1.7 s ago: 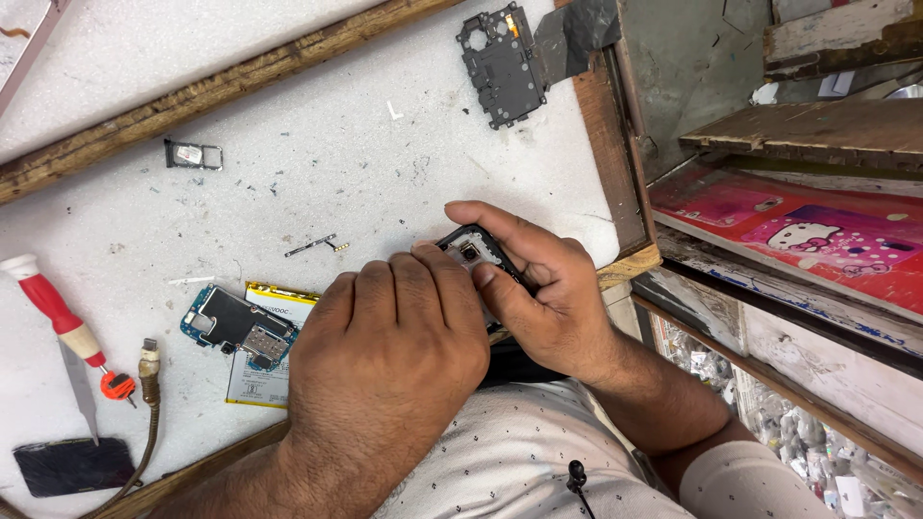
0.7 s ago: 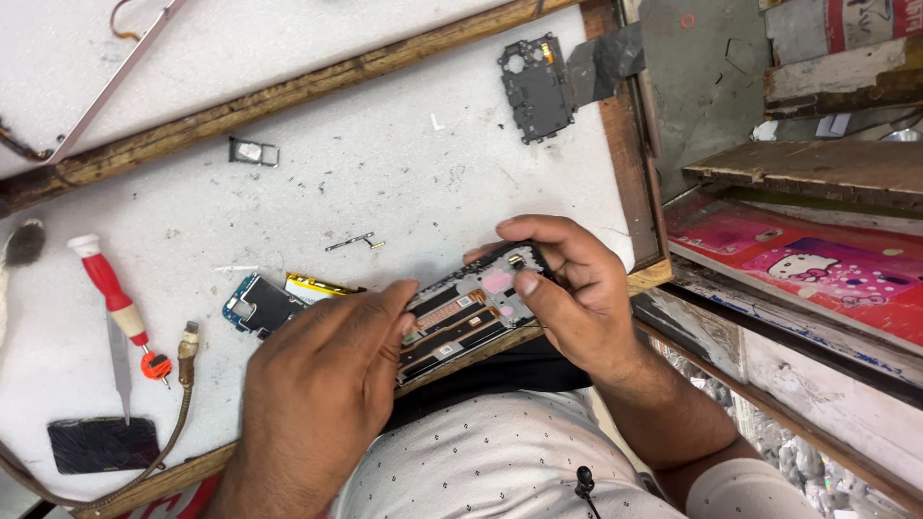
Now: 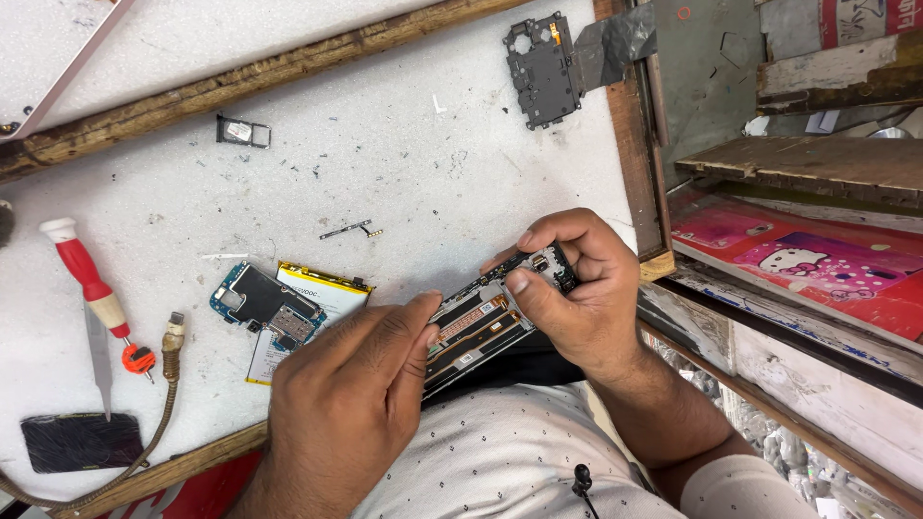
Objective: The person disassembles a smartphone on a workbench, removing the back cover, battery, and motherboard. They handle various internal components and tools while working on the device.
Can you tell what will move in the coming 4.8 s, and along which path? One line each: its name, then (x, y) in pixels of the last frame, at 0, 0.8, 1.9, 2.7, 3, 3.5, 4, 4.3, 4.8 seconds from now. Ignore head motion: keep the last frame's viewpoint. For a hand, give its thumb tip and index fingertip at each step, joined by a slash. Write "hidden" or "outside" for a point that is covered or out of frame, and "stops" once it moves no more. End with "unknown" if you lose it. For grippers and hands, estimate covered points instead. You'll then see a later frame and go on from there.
opened black smartphone chassis: (476, 323) (480, 324) (479, 313) (474, 357) (470, 420) stops
blue phone motherboard: (267, 306) (267, 306) (267, 306) (298, 323) (281, 365) (363, 374) (351, 374) (358, 392) (422, 410)
left hand: (430, 337)/(429, 299) (432, 333)/(431, 299) (422, 328)/(416, 297) (321, 347)/(248, 277) (296, 386)/(252, 321) (350, 397)/(345, 318) (340, 392)/(347, 340) (316, 435)/(335, 364) (404, 435)/(404, 405)
right hand: (513, 273)/(529, 245) (512, 274)/(523, 243) (546, 262)/(544, 184) (495, 308)/(472, 234) (489, 359)/(459, 314) (518, 354)/(469, 318) (520, 356)/(470, 308) (523, 356)/(467, 308) (523, 355)/(473, 303)

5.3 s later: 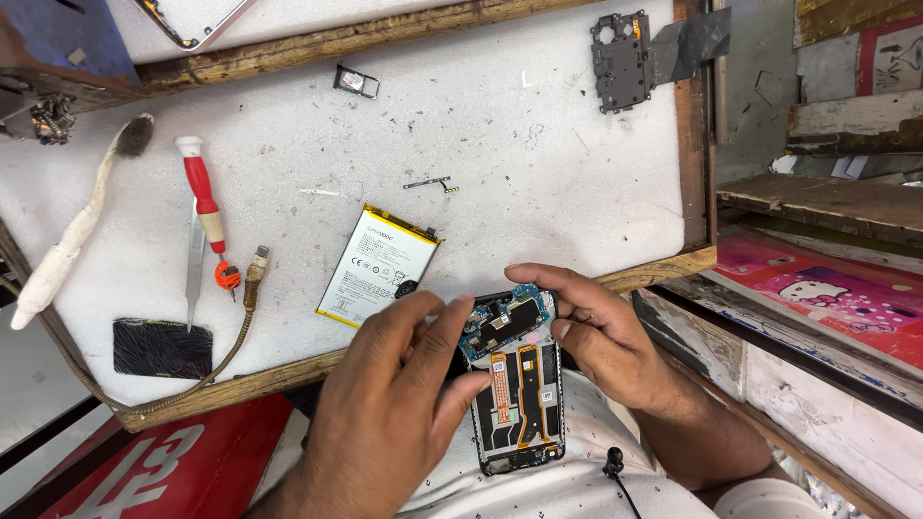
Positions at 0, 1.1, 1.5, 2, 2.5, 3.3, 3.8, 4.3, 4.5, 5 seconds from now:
blue phone motherboard: (503, 323) (510, 334) (506, 331) (512, 329) (514, 330) (514, 336) (520, 336) stops
left hand: (489, 391)/(461, 300) (494, 388)/(481, 307) (496, 373)/(475, 306) (473, 354)/(483, 306) (465, 341)/(476, 299) (475, 334)/(480, 295) (490, 362)/(483, 308) (493, 382)/(488, 306) (492, 381)/(485, 301) (472, 373)/(482, 306)
right hand: (560, 327)/(521, 270) (557, 343)/(527, 273) (566, 353)/(528, 272) (576, 358)/(528, 272) (564, 332)/(527, 290) (573, 328)/(535, 301) (561, 329)/(532, 304) (566, 320)/(535, 298) (559, 325)/(533, 296) (515, 369)/(520, 298)

